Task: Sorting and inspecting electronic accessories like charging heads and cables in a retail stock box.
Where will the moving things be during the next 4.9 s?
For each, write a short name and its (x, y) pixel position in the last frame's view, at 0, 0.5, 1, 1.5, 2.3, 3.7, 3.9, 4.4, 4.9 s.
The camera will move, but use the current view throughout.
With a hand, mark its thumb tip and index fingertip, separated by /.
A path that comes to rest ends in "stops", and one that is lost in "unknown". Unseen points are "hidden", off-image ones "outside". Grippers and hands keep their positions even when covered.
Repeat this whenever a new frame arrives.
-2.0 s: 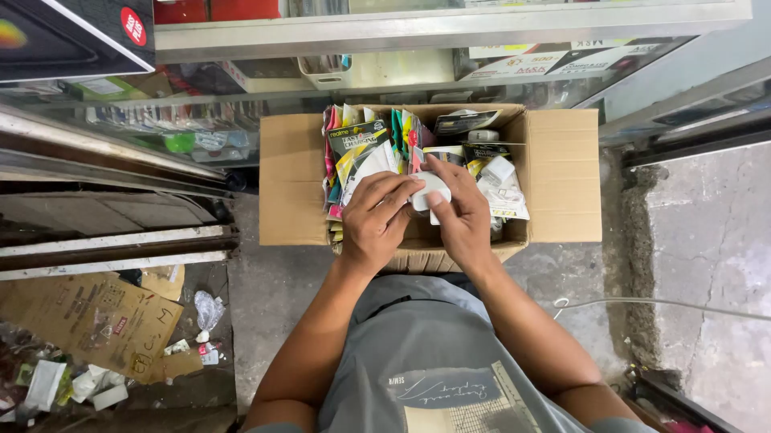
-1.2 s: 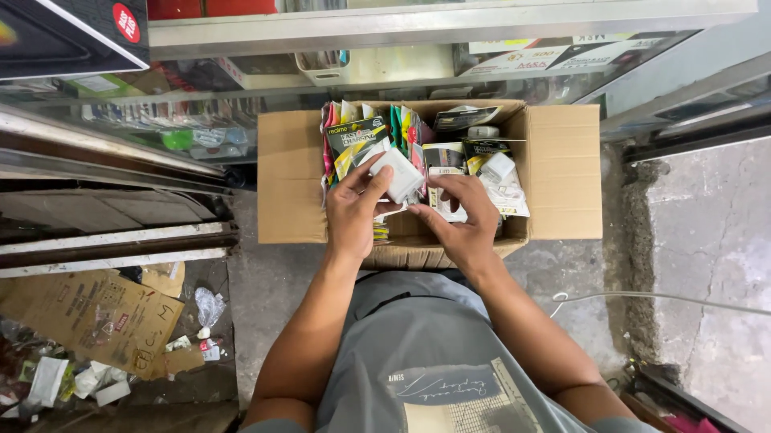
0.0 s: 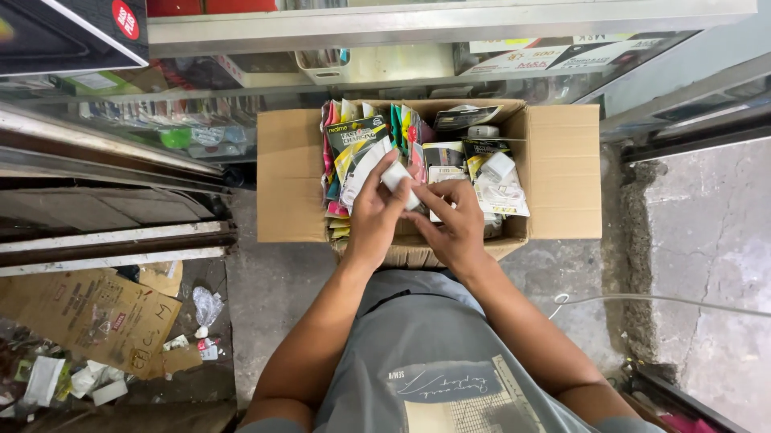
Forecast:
white charger head: (400, 182) (405, 190) (428, 196) (466, 192) (480, 190) (428, 182) (419, 168) (404, 168) (369, 159)
coiled white cable: hidden hidden hidden hidden hidden (424, 226) (417, 215) (401, 215) (421, 193)
clear plastic blister tray: (360, 162) (360, 162) (360, 162) (360, 162) (366, 155) (432, 196) (424, 188) (405, 187) (370, 173)
left hand: (403, 183)/(396, 153) (388, 181)/(401, 166) (427, 211)/(419, 186) (358, 174)/(343, 158) (360, 171)/(357, 170) (417, 195)/(417, 176) (407, 181)/(407, 171) (394, 181)/(389, 168) (355, 172)/(354, 164)
right hand: (408, 216)/(415, 185) (419, 204)/(437, 157) (437, 198)/(434, 175) (479, 173)/(457, 170) (488, 166)/(453, 163) (435, 182)/(460, 154) (430, 184)/(445, 161) (414, 223)/(415, 208) (435, 200)/(433, 200)

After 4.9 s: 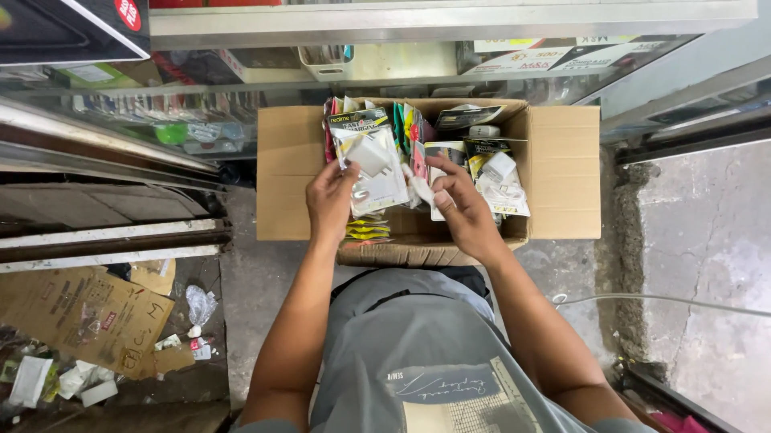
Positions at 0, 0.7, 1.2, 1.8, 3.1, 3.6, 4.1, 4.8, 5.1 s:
white charger head: (369, 155) (349, 144) stops
coiled white cable: (422, 189) (448, 172) (442, 169) (466, 149) (503, 193) (458, 188) (416, 172) (410, 168) (418, 169)
clear plastic blister tray: (370, 168) (357, 156) stops
left hand: (354, 167)/(353, 160) (394, 168)/(376, 141) (434, 163)/(429, 146) (468, 147)/(475, 142) (489, 199)/(502, 212) (451, 192)/(458, 204) (423, 180)/(419, 170) (409, 176)/(411, 152) (419, 182)/(424, 159)
right hand: (435, 196)/(433, 196) (463, 175)/(441, 166) (459, 178)/(446, 170) (478, 159)/(457, 173) (513, 194)/(499, 185) (473, 175)/(457, 172) (437, 162)/(426, 154) (428, 163)/(422, 152) (425, 165)/(429, 155)

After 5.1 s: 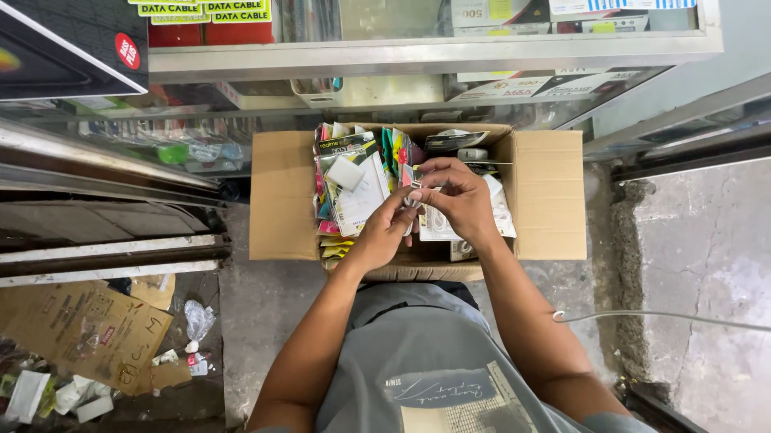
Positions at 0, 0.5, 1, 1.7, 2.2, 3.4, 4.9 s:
coiled white cable: (412, 198) (411, 210) (407, 194) (417, 192) (414, 196) (407, 207) (373, 234)
left hand: (413, 211)/(418, 188) (417, 207)/(418, 191) (417, 203)/(415, 189) (400, 201)/(406, 183) (396, 200)/(404, 185) (342, 182)/(307, 153) (347, 188)/(322, 172)
right hand: (417, 196)/(421, 186) (425, 186)/(427, 159) (423, 195)/(421, 183) (434, 189)/(433, 179) (430, 193)/(425, 181) (425, 195)/(418, 190) (371, 219)/(370, 213)

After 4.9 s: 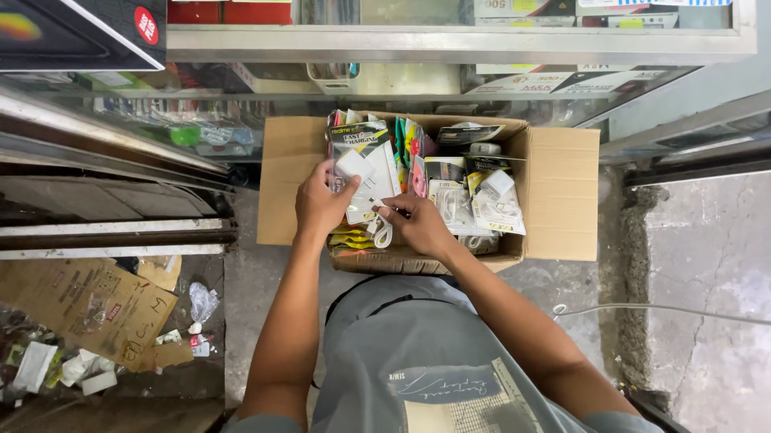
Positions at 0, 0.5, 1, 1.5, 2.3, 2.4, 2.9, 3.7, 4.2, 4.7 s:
white charger head: (353, 166) (340, 157) (370, 155) (380, 154) (433, 137) (431, 140) (434, 146) (426, 148) (428, 150) (433, 164)
coiled white cable: (382, 227) (401, 206) (420, 184) (411, 184) (433, 187) (432, 186) (421, 194) (417, 194) (417, 198) (428, 205)
clear plastic blister tray: (360, 174) (337, 158) (375, 164) (387, 167) (431, 157) (431, 160) (431, 165) (427, 167) (428, 169) (433, 178)
left hand: (358, 181)/(334, 163) (347, 175)/(324, 159) (366, 174)/(349, 158) (372, 175)/(357, 161) (420, 206)/(399, 154) (416, 200)/(404, 158) (406, 197)/(396, 161) (395, 178)/(402, 164) (398, 178)/(400, 165) (414, 201)/(414, 184)
right hand: (381, 212)/(380, 207) (414, 191)/(406, 189) (434, 199)/(429, 182) (404, 215)/(393, 200) (453, 182)/(449, 167) (453, 185)/(449, 168) (437, 189)/(437, 185) (430, 190)/(434, 180) (429, 193)/(432, 183) (440, 200)/(439, 192)

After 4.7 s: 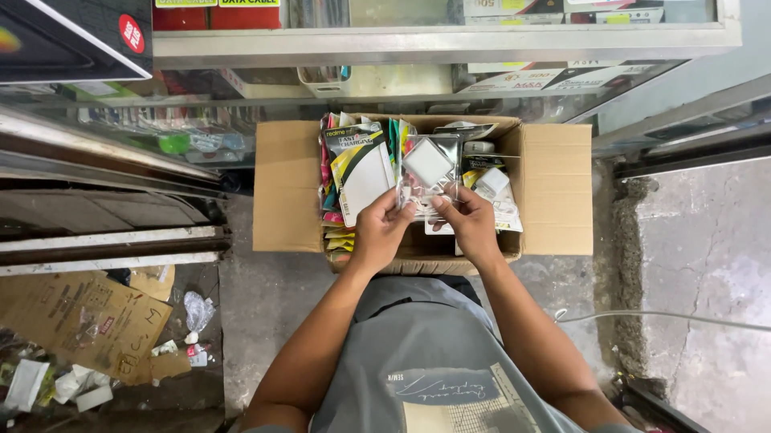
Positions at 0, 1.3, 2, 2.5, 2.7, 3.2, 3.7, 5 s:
white charger head: (428, 164) (455, 155) (459, 141) (463, 158) (472, 158) (490, 172) (497, 187) (449, 180)
coiled white cable: (424, 206) (415, 167) (418, 157) (425, 181) (435, 180) (456, 195) (473, 219) (450, 225)
clear plastic blister tray: (428, 178) (438, 156) (443, 144) (445, 162) (454, 163) (474, 178) (485, 198) (450, 200)
realme charger backing card: (363, 174) (368, 177) (392, 204) (399, 213) (411, 215) (438, 223) (464, 235) (457, 189)
left hand: (410, 201)/(409, 185) (361, 198)/(329, 173) (361, 202)/(363, 187) (367, 207)/(366, 191) (377, 208)/(376, 187) (400, 216)/(402, 201) (425, 225)/(424, 211) (416, 202)/(416, 184)
right hand: (436, 200)/(434, 192) (474, 154)/(468, 147) (477, 142)/(476, 124) (476, 155)/(474, 136) (486, 156)/(484, 137) (501, 171)/(501, 147) (506, 186)/(507, 160) (502, 185)/(522, 141)

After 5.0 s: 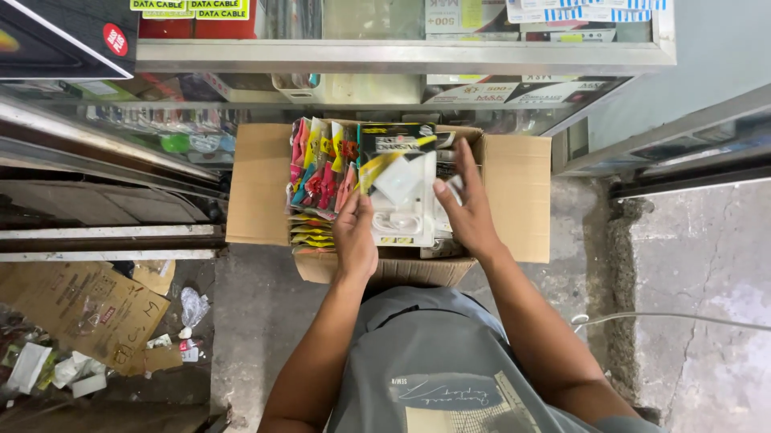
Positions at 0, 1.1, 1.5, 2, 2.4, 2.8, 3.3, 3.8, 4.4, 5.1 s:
white charger head: (399, 179) outside outside outside outside hidden hidden hidden hidden hidden
coiled white cable: (396, 223) (302, 14) outside outside outside outside stops
clear plastic blister tray: (399, 198) outside outside outside outside outside stops
realme charger backing card: (398, 186) outside outside outside outside outside stops
packaged realme charger set: (451, 198) (451, 198) (451, 198) (451, 198) (451, 198) (458, 196) (456, 193) (381, 178) (389, 186) (439, 170)
left hand: (365, 199)/(368, 182) (281, 47)/(288, 60) (327, 23)/outside outside outside (367, 78)/(369, 56) (393, 190)/(398, 179) (328, 145)/(393, 146) (344, 153)/(394, 156) (436, 183)/(415, 163)
right hand: (437, 184)/(461, 142) (428, 161)/(425, 144) (441, 194)/(436, 183) (432, 210)/(428, 201) (431, 212)/(427, 203) (459, 198)/(470, 170) (459, 204)/(458, 174) (368, 233)/(362, 197) (390, 205)/(388, 179) (451, 157)/(449, 140)

